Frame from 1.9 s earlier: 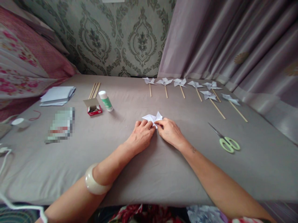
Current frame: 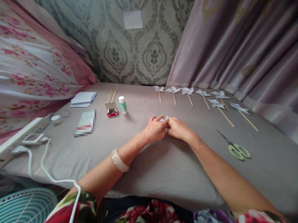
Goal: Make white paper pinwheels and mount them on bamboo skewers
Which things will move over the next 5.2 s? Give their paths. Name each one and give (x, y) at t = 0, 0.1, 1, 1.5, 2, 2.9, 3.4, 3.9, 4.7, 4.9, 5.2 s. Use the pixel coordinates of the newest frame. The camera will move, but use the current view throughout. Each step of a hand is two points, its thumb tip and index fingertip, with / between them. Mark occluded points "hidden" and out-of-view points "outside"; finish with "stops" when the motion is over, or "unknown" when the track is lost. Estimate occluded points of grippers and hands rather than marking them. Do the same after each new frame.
left hand: (162, 129)/(168, 126) (161, 128)/(170, 125) (155, 125)/(160, 125) (161, 131)/(165, 130) (161, 132)/(165, 132) (161, 133)/(166, 132) (161, 133)/(166, 133) (161, 133)/(166, 133) (161, 133)/(166, 133) (159, 130)/(164, 131) (152, 122)/(156, 121)

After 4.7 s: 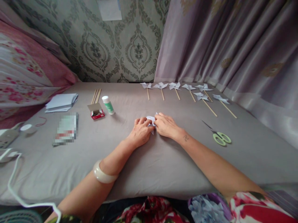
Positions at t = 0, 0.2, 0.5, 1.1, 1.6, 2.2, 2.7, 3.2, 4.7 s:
white paper pinwheel: (152, 122) (151, 122) (151, 122) (155, 122) (152, 126) (152, 128) (144, 132) (152, 128) (155, 128)
green and white glue stick: (109, 105) (109, 105) (109, 105) (109, 105) (109, 105) (109, 105) (107, 106) (148, 108) (157, 121)
left hand: (150, 130)/(156, 130) (148, 128)/(153, 129) (140, 120)/(145, 119) (144, 118)/(147, 116) (141, 122)/(145, 117) (141, 122)/(142, 123) (140, 124)/(142, 123) (143, 121)/(145, 122) (151, 131)/(153, 131)
right hand: (157, 124)/(154, 126) (155, 124)/(153, 125) (156, 124)/(154, 127) (163, 124)/(157, 123) (159, 130)/(157, 133) (162, 114)/(155, 114) (106, 112)/(106, 103) (139, 107)/(140, 108) (157, 125)/(154, 117)

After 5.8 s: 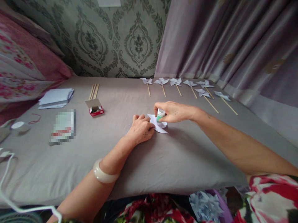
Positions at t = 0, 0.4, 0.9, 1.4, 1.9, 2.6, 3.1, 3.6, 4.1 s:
green and white glue stick: (160, 116) (159, 118) (158, 119) (159, 117) (165, 114) (165, 119) (166, 120) (165, 120) (161, 118)
left hand: (152, 129)/(154, 130) (153, 129)/(154, 130) (153, 129)/(153, 131) (153, 129)/(153, 132) (153, 130)/(154, 131) (72, 126)/(77, 120) (83, 123)/(91, 118) (150, 125)/(155, 125) (157, 131)/(156, 132)
right hand: (162, 120)/(155, 117) (160, 122)/(154, 118) (158, 122)/(154, 118) (160, 122)/(155, 117) (161, 117)/(160, 113) (161, 121)/(162, 117) (163, 122)/(163, 117) (164, 123)/(162, 118) (161, 122)/(157, 117)

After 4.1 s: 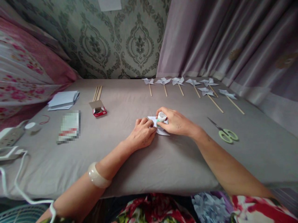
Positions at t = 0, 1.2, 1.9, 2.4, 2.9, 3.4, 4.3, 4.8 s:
white paper pinwheel: (158, 126) (159, 126) (157, 130) (157, 130) (158, 125) (160, 125) (163, 121) (162, 123)
green and white glue stick: (161, 119) (161, 87) (111, 99) (111, 102) (109, 100) stops
left hand: (156, 132)/(156, 132) (156, 132)/(156, 133) (153, 133)/(151, 131) (152, 132)/(151, 131) (152, 130)/(154, 128) (156, 134)/(158, 130) (161, 126)/(160, 128) (162, 127)/(160, 129)
right hand: (160, 122)/(156, 117) (165, 84)/(157, 93) (110, 106)/(112, 104) (111, 109)/(112, 106) (152, 97)/(151, 96) (171, 130)/(167, 128) (163, 128)/(160, 129) (165, 127)/(165, 123)

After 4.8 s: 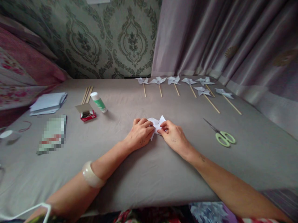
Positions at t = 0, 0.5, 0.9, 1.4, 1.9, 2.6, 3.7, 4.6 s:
left hand: (155, 131)/(154, 133) (155, 131)/(155, 132) (155, 132)/(157, 132) (155, 132)/(157, 132) (155, 132)/(157, 132) (144, 119)/(146, 120) (135, 120)/(135, 121) (80, 115)/(81, 112)
right hand: (159, 131)/(159, 127) (159, 130)/(160, 125) (159, 130)/(160, 125) (159, 130)/(160, 126) (158, 130)/(155, 130) (161, 128)/(158, 132) (170, 113)/(172, 119) (168, 116)/(169, 117)

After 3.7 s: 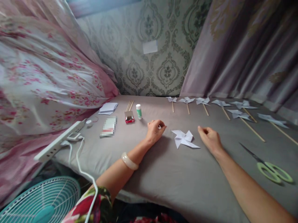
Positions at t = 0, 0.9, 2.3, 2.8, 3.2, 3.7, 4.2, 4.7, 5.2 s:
small metal thumbtack: hidden hidden hidden (138, 108) (166, 118) (186, 127) (187, 129) (196, 123) (196, 124)
left hand: (165, 127)/(165, 128) (127, 117)/(127, 115) (129, 119)/(127, 118) (140, 108)/(138, 109) (167, 119)/(165, 121) (189, 129)/(186, 131) (185, 129)/(184, 130) (178, 130)/(184, 129) (174, 131)/(178, 132)
right hand: (198, 128)/(200, 134) (196, 131)/(197, 132) (194, 132)/(195, 133) (195, 130)/(195, 132) (193, 126)/(192, 127) (187, 129)/(186, 128) (187, 129)/(188, 130) (196, 125)/(195, 124) (195, 126)/(195, 125)

